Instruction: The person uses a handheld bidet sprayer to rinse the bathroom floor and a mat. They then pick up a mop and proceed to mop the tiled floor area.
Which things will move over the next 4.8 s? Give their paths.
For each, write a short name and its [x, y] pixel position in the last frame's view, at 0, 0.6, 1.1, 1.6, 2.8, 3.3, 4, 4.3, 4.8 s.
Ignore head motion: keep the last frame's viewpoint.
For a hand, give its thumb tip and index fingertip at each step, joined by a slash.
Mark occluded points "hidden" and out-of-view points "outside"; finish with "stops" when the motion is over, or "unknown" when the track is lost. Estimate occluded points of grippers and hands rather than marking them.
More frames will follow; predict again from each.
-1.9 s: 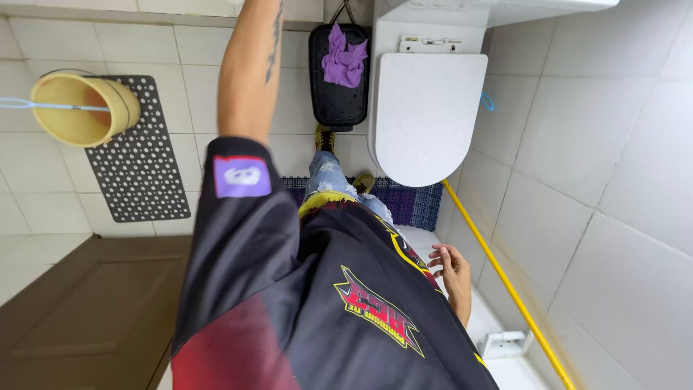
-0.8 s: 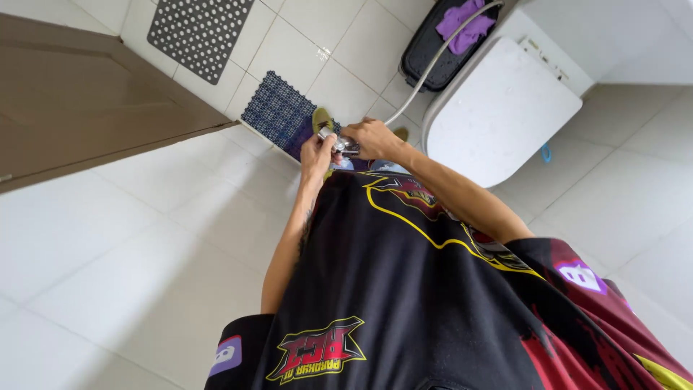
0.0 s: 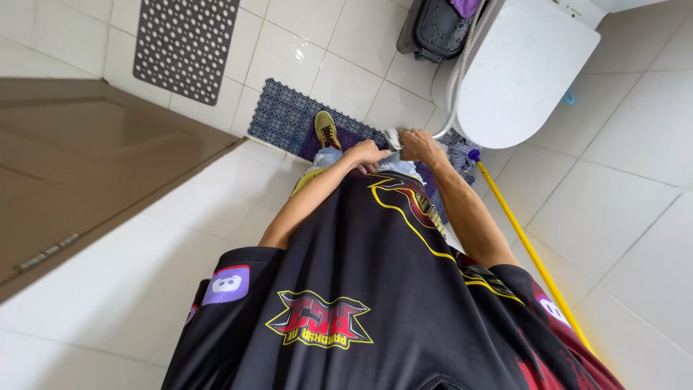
chrome handheld bidet sprayer: [394, 141] [410, 147] [442, 160] [446, 153] [388, 132] [403, 144] [407, 138] [385, 118] [394, 116]
left hand: [389, 153]/[376, 165] [414, 138]/[420, 152] [448, 154]/[451, 168] [451, 149]/[453, 160] [389, 128]/[393, 143] [399, 143]/[400, 160] [375, 133]/[373, 145] [354, 120]/[355, 132] [388, 108]/[398, 120]
right hand: [404, 152]/[408, 144] [424, 157]/[422, 148] [460, 173]/[455, 165] [460, 165]/[456, 158] [403, 142]/[402, 135] [414, 153]/[419, 149] [420, 142]/[420, 138] [407, 119]/[402, 113] [416, 115]/[409, 111]

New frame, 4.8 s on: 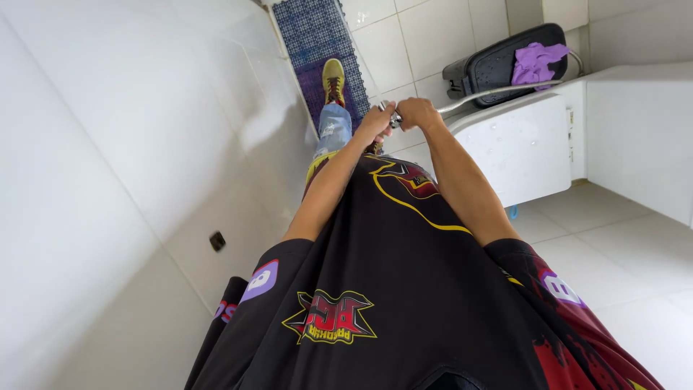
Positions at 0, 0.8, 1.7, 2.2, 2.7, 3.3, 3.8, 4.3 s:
chrome handheld bidet sprayer: [392, 115] [374, 91] [402, 71] [426, 59] [428, 71] [402, 83] [408, 72] [414, 65]
left hand: [394, 102]/[391, 121] [377, 78]/[384, 92] [406, 58]/[414, 76] [435, 47]/[428, 66] [435, 60]/[440, 77] [410, 71]/[410, 91] [409, 74]/[405, 83] [421, 68]/[411, 75]
right hand: [407, 130]/[405, 123] [396, 103]/[393, 96] [424, 83]/[419, 72] [433, 88]/[440, 73] [444, 86]/[440, 74] [418, 98]/[415, 90] [399, 99]/[411, 94] [410, 92]/[417, 88]

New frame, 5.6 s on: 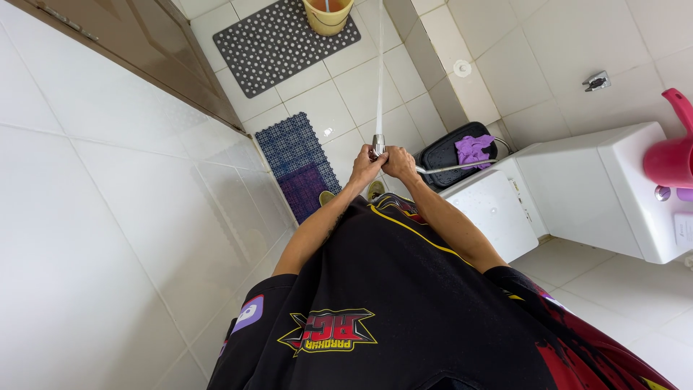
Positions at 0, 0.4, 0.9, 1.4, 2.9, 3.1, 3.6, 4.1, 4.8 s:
chrome handheld bidet sprayer: [378, 146] [380, 146] [377, 145] [361, 136] [384, 87] [390, 90] [393, 76] [397, 74] [399, 72]
left hand: [387, 153]/[377, 151] [388, 151]/[378, 150] [385, 152]/[374, 151] [371, 141]/[359, 140] [394, 89]/[382, 98] [380, 74]/[384, 96] [376, 70]/[387, 85] [400, 79]/[395, 84] [399, 83]/[395, 82]
right hand: [385, 163]/[383, 157] [383, 162]/[384, 156] [378, 164]/[383, 160] [369, 153]/[370, 148] [390, 107]/[393, 95] [391, 101]/[392, 92] [396, 94]/[399, 82] [400, 93]/[407, 83] [400, 93]/[408, 82]

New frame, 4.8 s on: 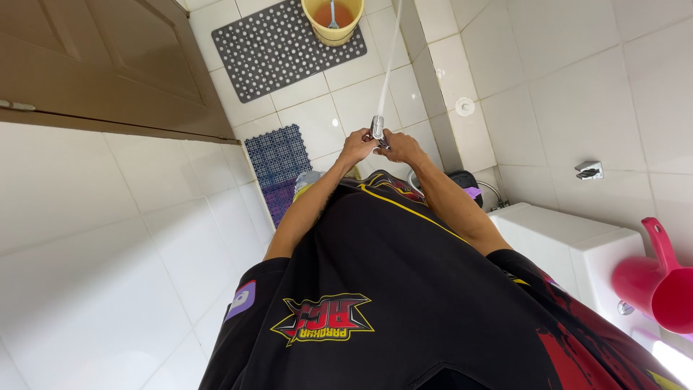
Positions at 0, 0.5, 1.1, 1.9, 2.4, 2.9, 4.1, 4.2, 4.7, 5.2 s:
chrome handheld bidet sprayer: [378, 130] [378, 131] [363, 130] [399, 146] [391, 181] [468, 136] [487, 120] [492, 119] [427, 131] [351, 193]
left hand: [376, 143]/[374, 138] [376, 142]/[374, 140] [366, 144]/[360, 134] [402, 181]/[396, 145] [399, 212]/[387, 182] [477, 168]/[458, 141] [498, 143]/[481, 127] [502, 143]/[485, 127] [443, 149]/[426, 136] [359, 192]/[350, 193]
right hand: [374, 154]/[386, 140] [373, 154]/[386, 143] [366, 152]/[374, 136] [394, 172]/[392, 150] [391, 208]/[386, 184] [450, 171]/[448, 148] [474, 153]/[468, 131] [476, 153]/[472, 133] [432, 158]/[423, 137] [362, 214]/[358, 196]

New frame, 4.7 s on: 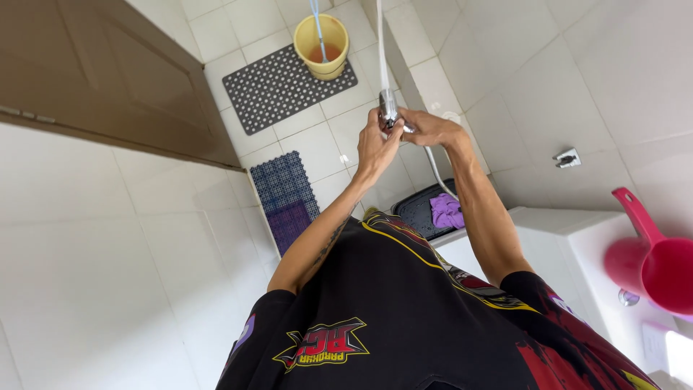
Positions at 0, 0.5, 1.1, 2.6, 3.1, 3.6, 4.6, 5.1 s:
chrome handheld bidet sprayer: [389, 109] [335, 187] [325, 198] [311, 134] [313, 142] [327, 150] [316, 146] [325, 174]
left hand: [402, 122]/[388, 114] [341, 185]/[334, 190] [330, 197]/[327, 200] [314, 132]/[310, 136] [315, 137]/[316, 142] [330, 148]/[326, 150] [322, 144]/[319, 150] [331, 171]/[328, 178]
right hand: [398, 137]/[388, 119] [344, 206]/[342, 191] [333, 215]/[334, 201] [347, 89]/[347, 94] unknown

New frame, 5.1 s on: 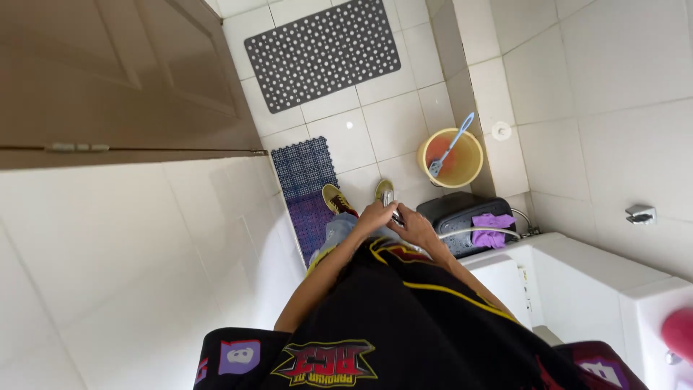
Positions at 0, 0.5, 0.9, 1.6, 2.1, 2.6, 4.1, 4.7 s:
chrome handheld bidet sprayer: [391, 206] [421, 221] [438, 220] [386, 229] [349, 186] [357, 177] [373, 181] [376, 197]
left hand: [397, 202]/[387, 203] [425, 209]/[414, 228] [446, 216]/[438, 226] [394, 226]/[390, 231] [353, 178]/[354, 190] [363, 173]/[361, 183] [379, 175]/[375, 180] [378, 186]/[382, 201]
right hand: [389, 223]/[397, 209] [420, 232]/[426, 221] [446, 237]/[446, 219] [396, 245]/[392, 231] [359, 202]/[355, 185] [366, 192]/[365, 177] [388, 193]/[383, 179] [392, 209]/[383, 194]

